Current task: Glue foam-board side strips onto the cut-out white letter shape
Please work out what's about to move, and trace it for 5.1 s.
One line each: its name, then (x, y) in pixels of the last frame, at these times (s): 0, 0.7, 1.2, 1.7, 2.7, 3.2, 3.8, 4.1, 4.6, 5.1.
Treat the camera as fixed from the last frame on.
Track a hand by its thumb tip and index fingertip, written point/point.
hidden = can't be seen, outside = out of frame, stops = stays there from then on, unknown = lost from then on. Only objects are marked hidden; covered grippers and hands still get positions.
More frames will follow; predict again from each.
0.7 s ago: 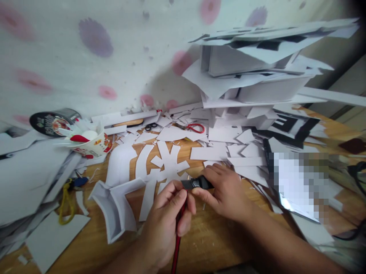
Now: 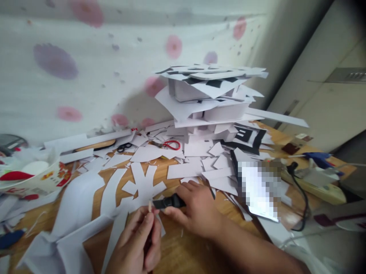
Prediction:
red pencil: (150, 240) (146, 253) (141, 252) (140, 254) (141, 251) (142, 266) (140, 268) (142, 267) (144, 265) (144, 267)
black utility knife: (182, 199) (188, 203) (189, 205) (189, 204) (203, 171) (179, 197) (176, 201) (176, 203) stops
left hand: (156, 211)/(156, 234) (162, 211)/(150, 223) (156, 212)/(151, 221) (161, 214)/(157, 215) (139, 209)/(152, 216) (145, 207)/(151, 208) (149, 213)/(153, 212) (153, 215)/(154, 211) (156, 216)/(154, 212) (157, 218)/(153, 215)
right hand: (163, 209)/(178, 202) (162, 221)/(178, 208) (162, 225)/(177, 211) (165, 222)/(178, 209) (185, 169)/(190, 163) (159, 210)/(166, 195) (156, 219)/(166, 204) (156, 220)/(165, 204) (156, 223)/(165, 204) (157, 226)/(166, 205)

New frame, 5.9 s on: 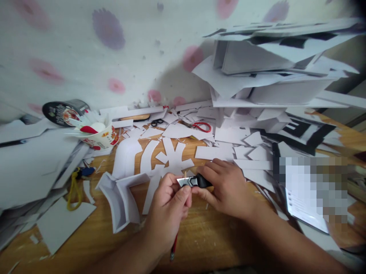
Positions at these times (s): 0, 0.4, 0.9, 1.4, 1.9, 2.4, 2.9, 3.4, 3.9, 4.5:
red pencil: (178, 221) (179, 221) (177, 218) (177, 220) (176, 218) (175, 218) (179, 219) (178, 219) (176, 217) (178, 230)
black utility knife: (210, 180) (211, 180) (211, 181) (209, 180) (211, 181) (211, 181) (211, 181) (212, 182) (211, 180) (232, 159)
left hand: (193, 183)/(185, 187) (191, 182)/(186, 185) (190, 182)/(183, 193) (191, 180)/(185, 189) (192, 181)/(185, 187) (190, 181)/(181, 194) (191, 182)/(187, 184) (190, 182)/(187, 194) (191, 180)/(186, 193) (189, 183)/(197, 204)
right hand: (191, 189)/(198, 178) (190, 189)/(196, 177) (191, 188)/(198, 179) (190, 186)/(197, 176) (191, 191)/(197, 178) (190, 187)/(198, 176) (190, 188)/(197, 177) (192, 188)/(199, 178) (189, 189)/(197, 177) (216, 155)/(220, 148)

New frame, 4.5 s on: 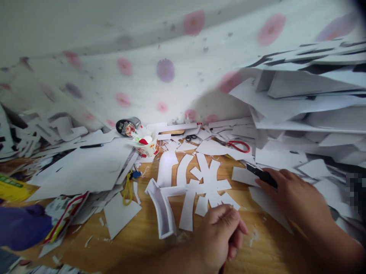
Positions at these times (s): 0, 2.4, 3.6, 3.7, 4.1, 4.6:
red pencil: (225, 255) (271, 224) (259, 210) (243, 209) (262, 224) (276, 232)
black utility knife: (286, 189) (286, 172) stops
left hand: (237, 205)/(243, 232) (82, 256)/(101, 231) (218, 249)/(225, 237) (212, 244)/(221, 238) (187, 240)/(197, 238) (150, 172)/(150, 169)
right hand: (260, 179)/(265, 172) (245, 199)/(234, 189) (239, 200)/(236, 200) (231, 206)/(226, 198) (234, 210)/(233, 214) (240, 215)/(242, 221)

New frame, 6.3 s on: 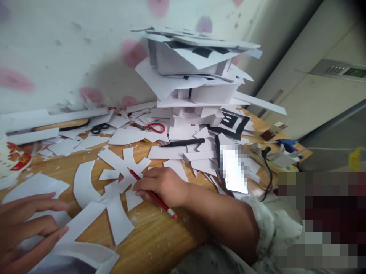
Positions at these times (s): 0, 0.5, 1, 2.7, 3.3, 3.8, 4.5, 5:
red pencil: (153, 194) (150, 186) (153, 190) (160, 194) (159, 195) (156, 192) (172, 180) (172, 180)
right hand: (137, 194)/(134, 193) (142, 188)/(133, 186) (140, 190)/(134, 189) (142, 192)/(136, 195) (142, 192)/(134, 195) (150, 190)/(142, 190) (175, 161)/(167, 157) (177, 156)/(171, 157)

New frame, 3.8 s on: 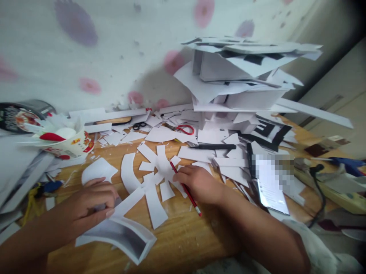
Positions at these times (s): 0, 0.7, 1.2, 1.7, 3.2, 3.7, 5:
red pencil: (186, 189) (198, 183) stops
white foam-board strip: (196, 154) (194, 154) (193, 153) (163, 179) (159, 195) (155, 202) (151, 224)
right hand: (182, 185)/(174, 184) (204, 162)/(196, 157) (206, 158)/(200, 157) (186, 169)/(180, 169) (177, 198)/(164, 190) (174, 212)/(157, 200) outside/(148, 241)

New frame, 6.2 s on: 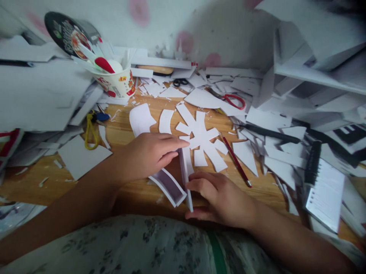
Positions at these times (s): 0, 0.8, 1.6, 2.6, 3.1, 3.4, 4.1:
black utility knife: (269, 133) (269, 133) (269, 133) (264, 132) (262, 132) (279, 123) (269, 143)
left hand: (176, 151)/(187, 147) (171, 152)/(190, 158) (174, 155)/(191, 158) (174, 157)/(189, 161) (168, 158)/(186, 160) stops
right hand: (185, 217)/(187, 192) (185, 217)/(186, 192) (186, 216)/(188, 192) (250, 143)/(247, 136) (267, 135)/(258, 129) (276, 129)/(290, 107) (247, 155)/(244, 158)

